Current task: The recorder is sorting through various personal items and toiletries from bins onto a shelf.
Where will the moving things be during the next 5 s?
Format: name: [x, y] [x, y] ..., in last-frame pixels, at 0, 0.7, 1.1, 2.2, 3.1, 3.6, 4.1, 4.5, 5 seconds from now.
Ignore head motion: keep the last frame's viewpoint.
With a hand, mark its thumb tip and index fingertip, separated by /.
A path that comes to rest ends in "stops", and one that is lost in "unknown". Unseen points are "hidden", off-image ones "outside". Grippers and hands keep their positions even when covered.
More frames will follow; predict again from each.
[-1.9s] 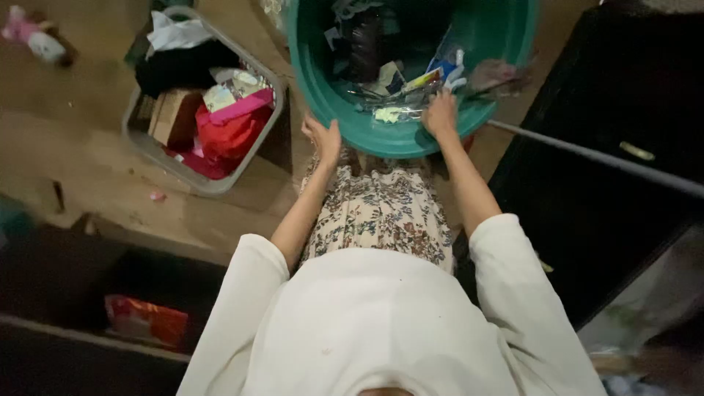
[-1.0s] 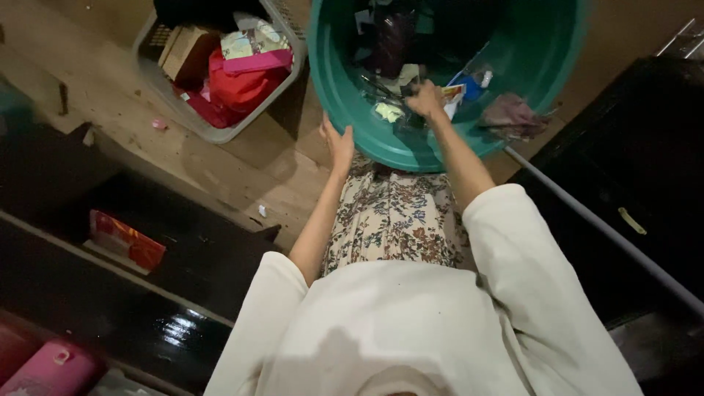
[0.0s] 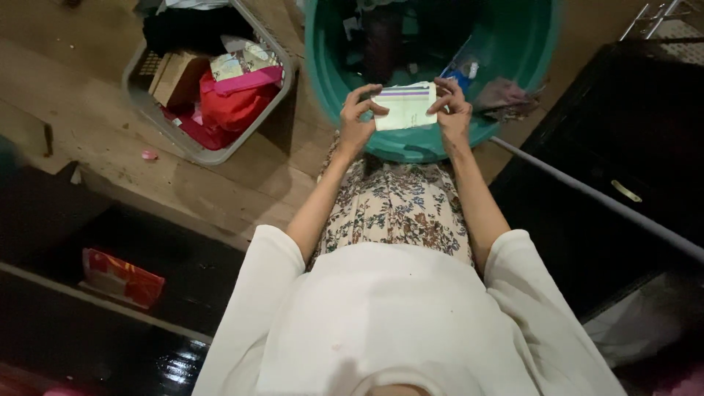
pale yellow paper packet: [405, 107] [397, 116] [357, 90] outside hidden hidden hidden hidden hidden
left hand: [390, 114]/[383, 109] [384, 116]/[384, 102] [371, 109]/[343, 74] outside [358, 107]/[357, 89] [357, 135]/[360, 120] [359, 130]/[361, 120] [379, 119]/[373, 80] [365, 118]/[357, 102]
right hand: [433, 113]/[430, 108] [414, 122]/[415, 110] [394, 94]/[384, 79] outside [392, 116]/[396, 98] [402, 103]/[406, 92] [417, 87]/[417, 67] [374, 114]/[371, 107] [412, 120]/[417, 91]

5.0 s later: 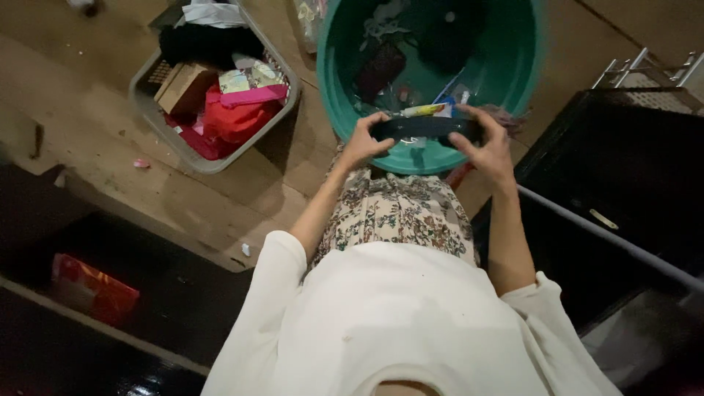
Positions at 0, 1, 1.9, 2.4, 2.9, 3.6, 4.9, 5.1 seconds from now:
black fabric strap: [425, 128] [421, 85] [389, 117] [433, 145] [402, 125] [404, 132] [366, 141] [359, 144]
left hand: [395, 135]/[389, 119] [382, 124]/[387, 111] [355, 75]/[352, 58] [429, 156]/[429, 142] [371, 117]/[382, 124] [387, 110]/[380, 125] [382, 137]/[376, 148] [375, 141]/[361, 152]
right hand: [449, 134]/[455, 109] [488, 104]/[487, 93] [428, 135]/[428, 152] [432, 133]/[430, 136] [431, 147]/[440, 135] [430, 136]/[428, 136] [445, 100]/[447, 96] [438, 84]/[456, 61]

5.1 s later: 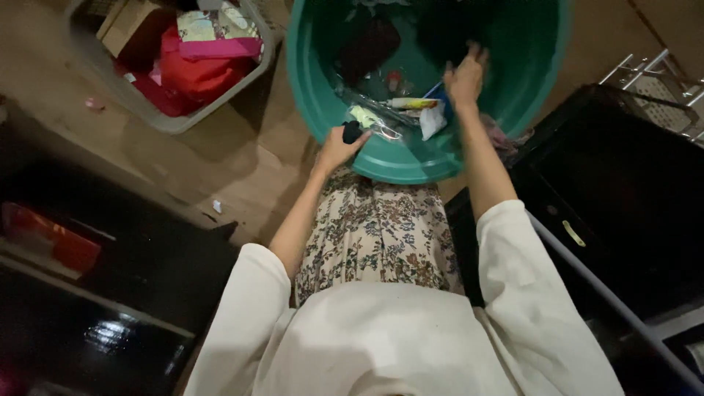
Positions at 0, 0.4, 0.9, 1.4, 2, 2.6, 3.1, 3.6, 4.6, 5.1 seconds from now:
black fabric strap: [352, 132] [351, 130] [353, 113] [358, 120] [365, 126] [370, 128] [372, 129] [382, 135] stops
black zip case: [445, 33] [446, 34] [415, 96] [390, 123] [472, 47] [485, 17] [494, 30] stops
maroon pouch: [367, 49] [367, 49] [367, 49] [367, 49] [367, 49] [367, 49] [425, 27] hidden hidden hidden
small red round container: [395, 80] [395, 80] [395, 80] [395, 80] [395, 80] [395, 80] [395, 80] [428, 78] [464, 67] [449, 49]
blue pen: [433, 89] [433, 89] [433, 89] [433, 89] hidden hidden hidden hidden hidden [490, 72]
left hand: [371, 131]/[353, 141] [369, 133]/[351, 142] [388, 130]/[368, 119] [391, 131]/[376, 105] [394, 130]/[384, 134] [393, 133]/[386, 132] [396, 134]/[390, 135] [399, 141]/[394, 138] [400, 144]/[393, 146] [395, 143]/[391, 141]
right hand: [449, 64]/[475, 40] [433, 65]/[473, 23] [412, 110]/[410, 93] [373, 153]/[397, 106] [446, 69]/[494, 39] [455, 34]/[468, 15] [441, 54]/[443, 48] [426, 82]/[433, 70] [463, 75]/[466, 66] [466, 86]/[464, 78]

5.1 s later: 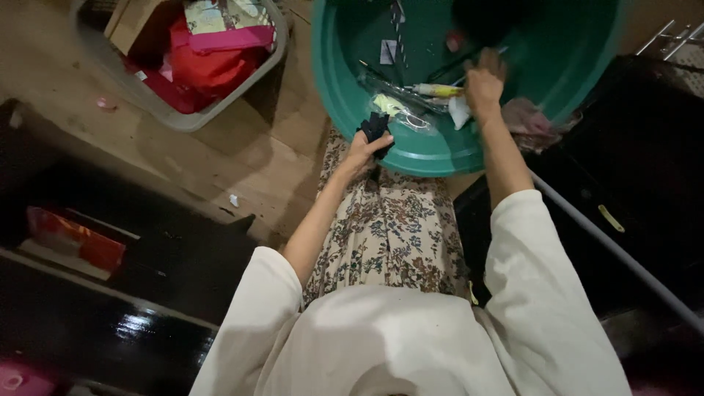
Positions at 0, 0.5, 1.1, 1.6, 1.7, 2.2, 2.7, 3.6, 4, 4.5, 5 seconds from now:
black fabric strap: [375, 130] [377, 128] [378, 134] [380, 126] [377, 127] [370, 123] [371, 123] [370, 122] [368, 120] [358, 119] [341, 116]
blue pen: [495, 53] [423, 65] [402, 27] [482, 44] [456, 59] [447, 42] [443, 66] [421, 90] [425, 80] [431, 82] [383, 119]
pink and purple striped pen: [398, 33] [398, 33] [396, 24] [476, 36] [444, 51] [438, 34] [435, 52] [422, 69] [417, 75] [419, 74] [362, 116]
white and yellow glue tube: [437, 90] [437, 90] [437, 90] [437, 90] [437, 90] [437, 90] [437, 90] [437, 90] [440, 69] [420, 69] [347, 117]
left hand: [391, 138]/[387, 136] [392, 134]/[387, 133] [393, 137]/[388, 137] [392, 118]/[395, 117] [387, 120]/[393, 113] [382, 116]/[388, 111] [384, 119]/[390, 110] [383, 114]/[384, 111] [380, 110]/[383, 106] [372, 113]/[373, 104] [359, 113]/[360, 116]
right hand: [470, 70]/[468, 60] [421, 60]/[425, 52] [396, 44]/[407, 42] [463, 59]/[465, 51] [446, 70]/[445, 65] [453, 53]/[453, 51] [432, 70]/[440, 71] [434, 96]/[435, 93] [436, 86]/[437, 76] [416, 90]/[423, 82] [367, 133]/[378, 115]

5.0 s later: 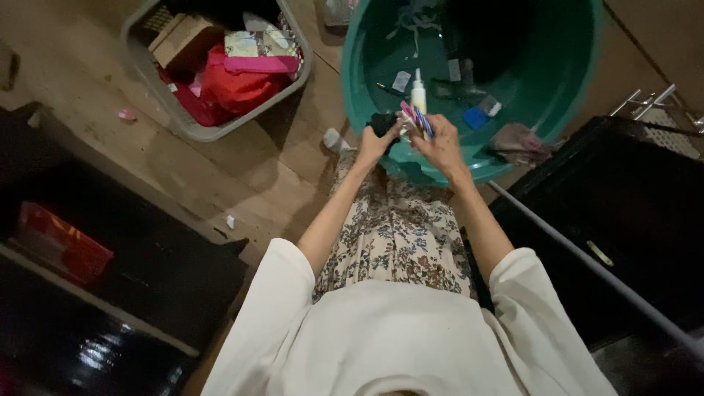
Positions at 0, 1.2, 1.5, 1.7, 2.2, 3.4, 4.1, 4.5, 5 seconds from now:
black fabric strap: [382, 123] [414, 129] [392, 117] [364, 116] [254, 144] [174, 79] [169, 75] [174, 76] [179, 84]
blue pen: [425, 123] [504, 126] [479, 104] [409, 120] [287, 128] [207, 94] [200, 80] [212, 84] [217, 92]
pink and purple striped pen: [410, 116] [511, 113] [474, 90] [397, 110] [280, 113] [200, 91] [195, 80] [209, 84] [213, 92]
white and yellow glue tube: [418, 97] [479, 109] [440, 99] [364, 116] [224, 147] [132, 72] [136, 56] [148, 60] [155, 71]
crumpled white tissue: hidden [437, 153] [418, 114] [421, 113] [430, 110] stops
white Marina lotion bottle: hidden hidden hidden hidden hidden [211, 19] [255, 32] [245, 41] [233, 53]
left hand: [399, 121]/[397, 126] [437, 145]/[425, 138] [420, 119]/[408, 99] [387, 122]/[378, 122] [262, 134]/[269, 129] [190, 81]/[189, 84] [191, 76]/[191, 83] [203, 79]/[201, 86] [208, 87]/[206, 95]
right hand: [407, 137]/[418, 123] [477, 110]/[478, 103] [453, 113]/[452, 112] [388, 132]/[395, 130] [269, 131]/[268, 125] [238, 54]/[244, 54] [263, 47]/[273, 46] [249, 48]/[263, 42] [241, 63]/[250, 49]

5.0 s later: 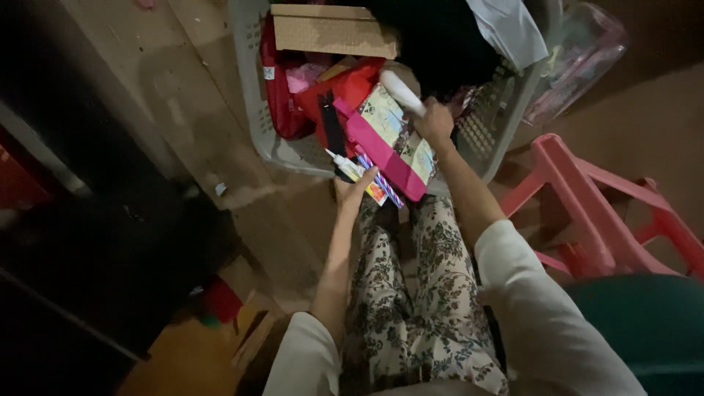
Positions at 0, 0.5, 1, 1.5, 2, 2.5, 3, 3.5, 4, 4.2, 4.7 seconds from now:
black fabric strap: [332, 130] [391, 211] outside outside outside outside outside outside outside outside outside
blue pen: [382, 181] [437, 265] hidden hidden hidden hidden hidden hidden hidden hidden hidden
pink and purple striped pen: [376, 176] [430, 254] hidden hidden hidden outside outside outside outside outside hidden
white and yellow glue tube: [357, 176] [398, 241] outside outside outside outside outside outside outside outside outside
white Marina lotion bottle: [403, 93] [512, 193] outside outside outside outside outside outside outside stops
left hand: [375, 167]/[363, 170] [431, 242]/[412, 218] outside outside outside outside outside outside outside outside outside
right hand: [406, 114]/[426, 102] [530, 188]/[526, 171] outside outside outside outside outside outside outside outside outside

